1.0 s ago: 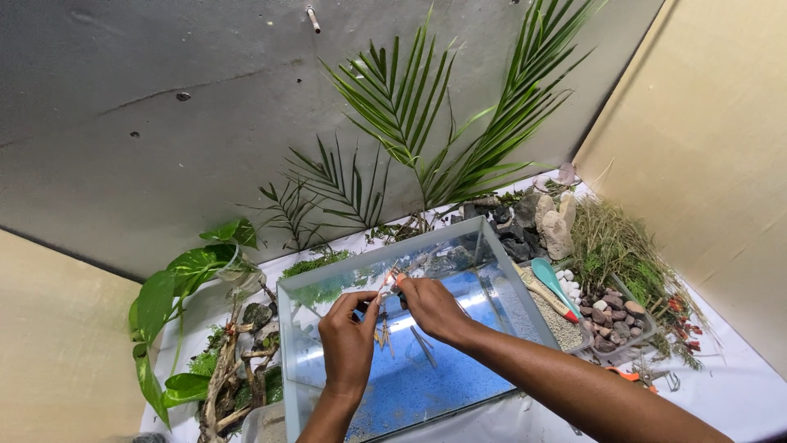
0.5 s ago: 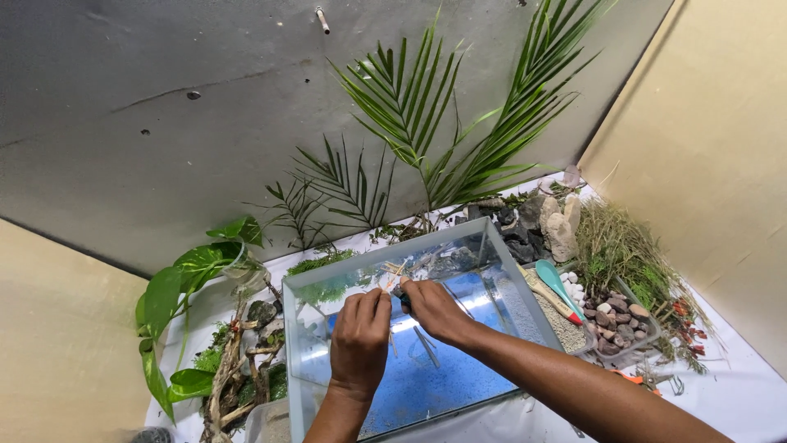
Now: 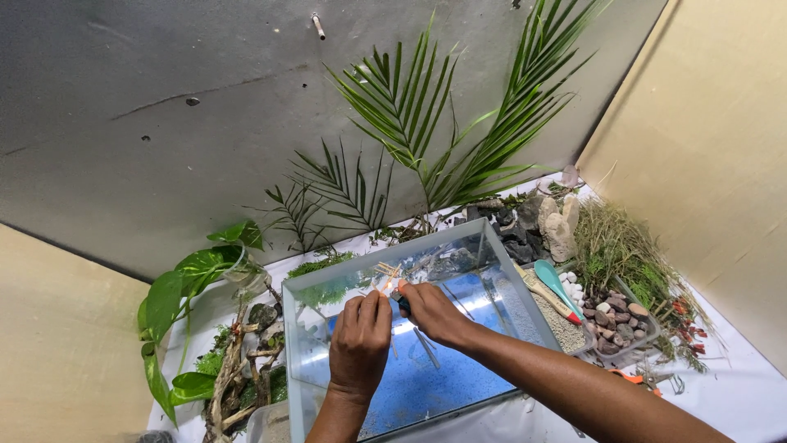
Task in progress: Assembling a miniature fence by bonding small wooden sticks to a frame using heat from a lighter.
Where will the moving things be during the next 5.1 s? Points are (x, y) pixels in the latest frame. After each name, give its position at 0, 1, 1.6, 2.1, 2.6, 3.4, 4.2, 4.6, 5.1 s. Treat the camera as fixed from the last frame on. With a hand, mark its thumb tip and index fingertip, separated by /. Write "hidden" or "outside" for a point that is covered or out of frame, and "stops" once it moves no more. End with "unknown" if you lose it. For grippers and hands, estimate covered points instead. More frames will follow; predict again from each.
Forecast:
blue lighter: (402, 302) (405, 299) (405, 298) (403, 298) (429, 321) (463, 353) stops
miniature wooden fence frame: (386, 277) (386, 277) (387, 277) (386, 278) (369, 280) (375, 274) (377, 272) (379, 272) (386, 271)
left hand: (375, 299)/(380, 297) (380, 301)/(382, 296) (379, 304)/(382, 298) (379, 305)/(382, 298) (356, 300)/(356, 295) (358, 297)/(356, 293) (362, 297)/(359, 292) (363, 297)/(353, 293) (368, 299)/(360, 294)
right hand: (398, 289)/(404, 311) (401, 280)/(406, 313) (401, 278)/(407, 315) (397, 282)/(409, 315) (436, 318)/(437, 317) (407, 310)/(417, 318) (383, 291)/(386, 296) (395, 283)/(393, 286) (396, 283)/(395, 288)

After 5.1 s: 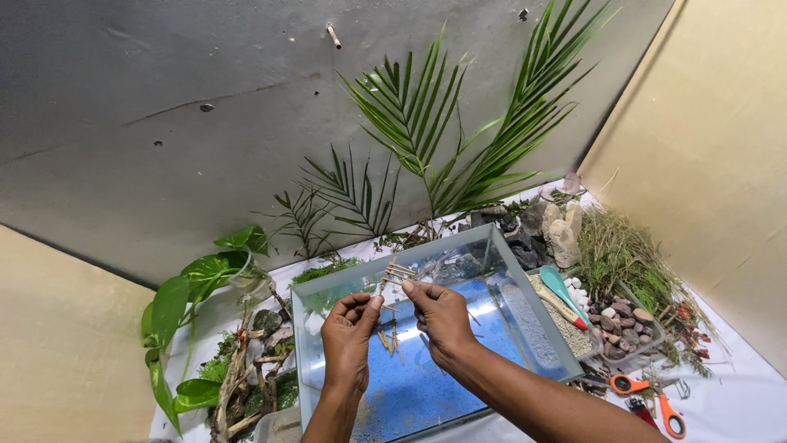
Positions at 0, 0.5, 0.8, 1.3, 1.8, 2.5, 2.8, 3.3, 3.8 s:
miniature wooden fence frame: (395, 273) (397, 273) (397, 274) (397, 275) (413, 290) (420, 301) stops
left hand: (378, 301)/(369, 297) (381, 302)/(372, 298) (381, 302)/(372, 298) (379, 302)/(372, 298) (397, 310)/(388, 306) (402, 315)/(394, 312) stops
right hand: (404, 285)/(404, 290) (408, 284)/(406, 290) (408, 281)/(405, 290) (424, 271)/(420, 275) (413, 288)/(410, 281) (415, 290)/(417, 296) (417, 298)/(422, 302) (416, 293)/(425, 302) (418, 282)/(421, 288)

